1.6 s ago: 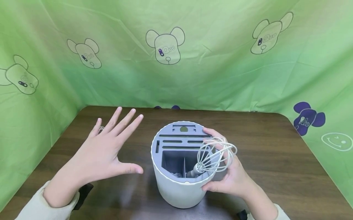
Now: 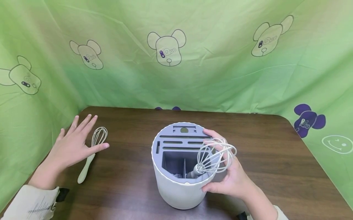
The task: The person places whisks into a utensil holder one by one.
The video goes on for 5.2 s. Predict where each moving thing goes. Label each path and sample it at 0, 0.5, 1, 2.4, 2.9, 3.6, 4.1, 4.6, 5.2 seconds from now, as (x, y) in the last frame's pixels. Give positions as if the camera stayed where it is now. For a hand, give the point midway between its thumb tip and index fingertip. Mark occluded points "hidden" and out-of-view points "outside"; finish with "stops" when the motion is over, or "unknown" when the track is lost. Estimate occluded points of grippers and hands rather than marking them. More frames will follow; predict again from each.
left hand: (111, 129) (102, 134) (99, 143) (101, 156) (101, 156) (101, 156) (102, 156) (104, 154) (105, 152)

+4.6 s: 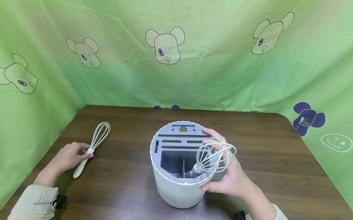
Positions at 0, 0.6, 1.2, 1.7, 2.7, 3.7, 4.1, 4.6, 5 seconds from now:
white whisk: (91, 150) (93, 148) (94, 147) (96, 146) (104, 144) (112, 144) (116, 142) (123, 140) (127, 141)
left hand: (102, 153) (104, 151) (105, 150) (107, 149) (115, 147) (123, 149) (126, 147) (134, 146) (137, 150)

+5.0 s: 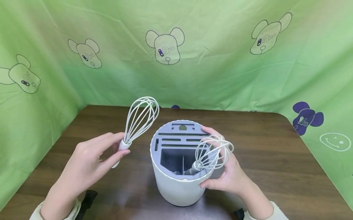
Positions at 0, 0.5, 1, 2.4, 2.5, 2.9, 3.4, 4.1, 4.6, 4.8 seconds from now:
white whisk: (128, 139) (136, 139) (142, 135) (158, 121) (160, 121) (165, 126) (172, 133) (175, 141) (176, 149) (176, 156)
left hand: (137, 148) (146, 148) (153, 145) (172, 132) (174, 132) (178, 139) (184, 146) (186, 153) (184, 161) (186, 161)

